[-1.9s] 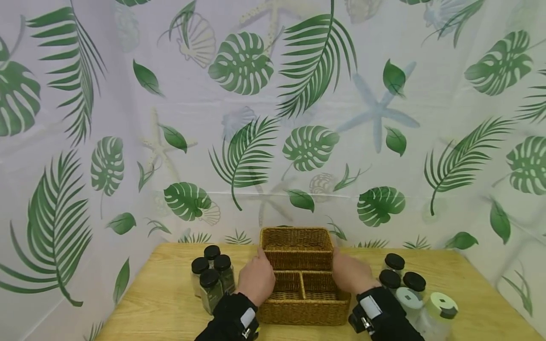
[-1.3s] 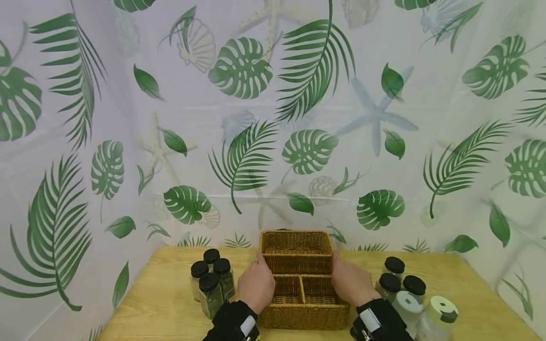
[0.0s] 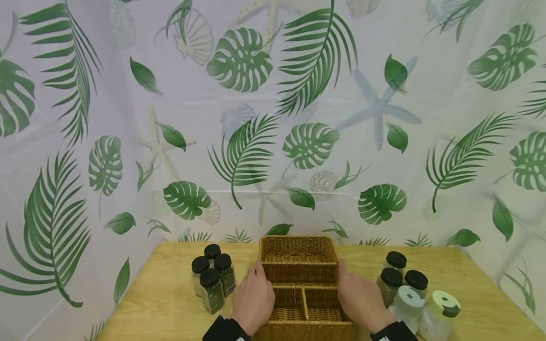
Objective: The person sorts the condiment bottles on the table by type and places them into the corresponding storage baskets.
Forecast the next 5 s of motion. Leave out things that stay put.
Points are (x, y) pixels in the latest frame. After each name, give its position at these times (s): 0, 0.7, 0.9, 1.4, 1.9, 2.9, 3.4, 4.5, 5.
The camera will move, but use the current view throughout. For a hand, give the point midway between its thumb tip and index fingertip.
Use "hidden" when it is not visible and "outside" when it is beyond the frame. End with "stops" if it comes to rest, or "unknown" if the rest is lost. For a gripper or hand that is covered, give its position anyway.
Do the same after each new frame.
wicker divided basket: (302, 290) (303, 297) (303, 299) stops
left hand: (274, 261) (274, 270) (274, 271) (274, 275) (274, 276) (273, 275) (275, 275) stops
right hand: (343, 262) (345, 272) (345, 273) (347, 279) (348, 280) (347, 279) (345, 278) (345, 277) (367, 272)

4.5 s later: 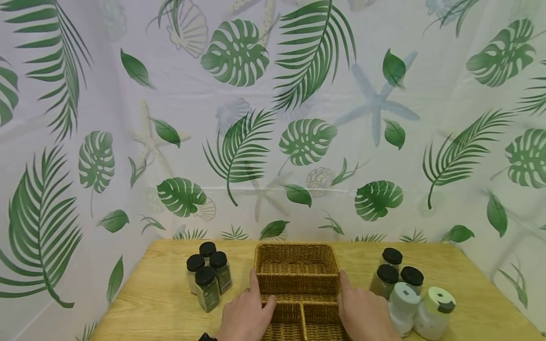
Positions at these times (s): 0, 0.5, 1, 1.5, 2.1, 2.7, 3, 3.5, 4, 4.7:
white shaker with pale blue lid: (402, 307) (402, 307) (402, 307) (402, 307) (392, 312) (382, 305) (375, 293) (357, 263) (323, 248) (289, 254)
right hand: (341, 274) (363, 269) (392, 274) (394, 281) (393, 283) (382, 276) (375, 265) (358, 240) (323, 223) (293, 234)

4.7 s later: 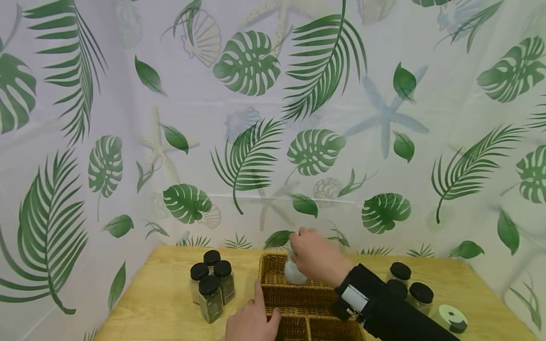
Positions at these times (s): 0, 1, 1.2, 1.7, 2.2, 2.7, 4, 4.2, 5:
white shaker with pale blue lid: (295, 265) (281, 271) (281, 271) (283, 268) stops
right hand: (299, 244) (286, 254) (286, 254) (287, 249) (310, 245) (344, 250) (434, 303) (432, 308) (431, 313)

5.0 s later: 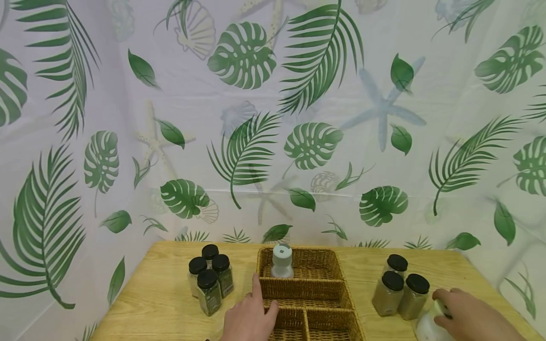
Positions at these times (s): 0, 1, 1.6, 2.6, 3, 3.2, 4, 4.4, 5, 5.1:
white shaker with pale yellow lid: (433, 324) (408, 305) (368, 272) (325, 253) (320, 257) (320, 259) stops
right hand: (427, 304) (401, 277) (364, 250) (325, 233) (321, 238) (321, 242) (319, 251) (319, 249) (334, 248) (338, 248)

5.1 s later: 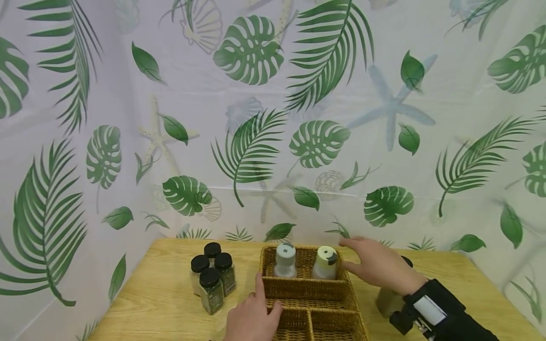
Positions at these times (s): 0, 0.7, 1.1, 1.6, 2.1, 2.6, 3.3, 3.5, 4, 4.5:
black-lidded brown spice jar: (388, 298) (388, 298) (388, 298) (390, 297) (390, 297) (389, 302) (375, 287) (370, 283) (347, 276) (316, 278)
right hand: (343, 249) (378, 262) (385, 271) (386, 275) (387, 277) (383, 279) (370, 267) (365, 264) (344, 255) (315, 258)

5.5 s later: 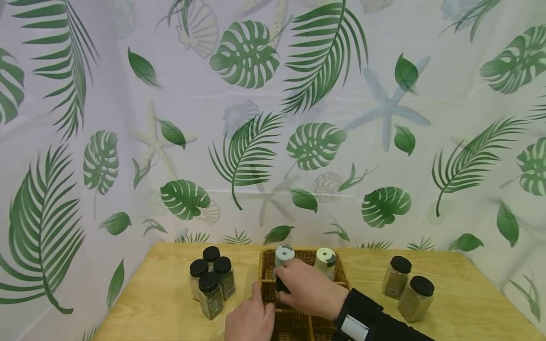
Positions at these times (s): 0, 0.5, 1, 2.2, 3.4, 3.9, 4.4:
black-lidded brown spice jar: (415, 299) (415, 299) (415, 299) (415, 299) (415, 299) (431, 314) (447, 318)
right hand: (285, 278) (284, 279) (284, 279) (366, 266) (404, 279) (405, 282) (402, 276)

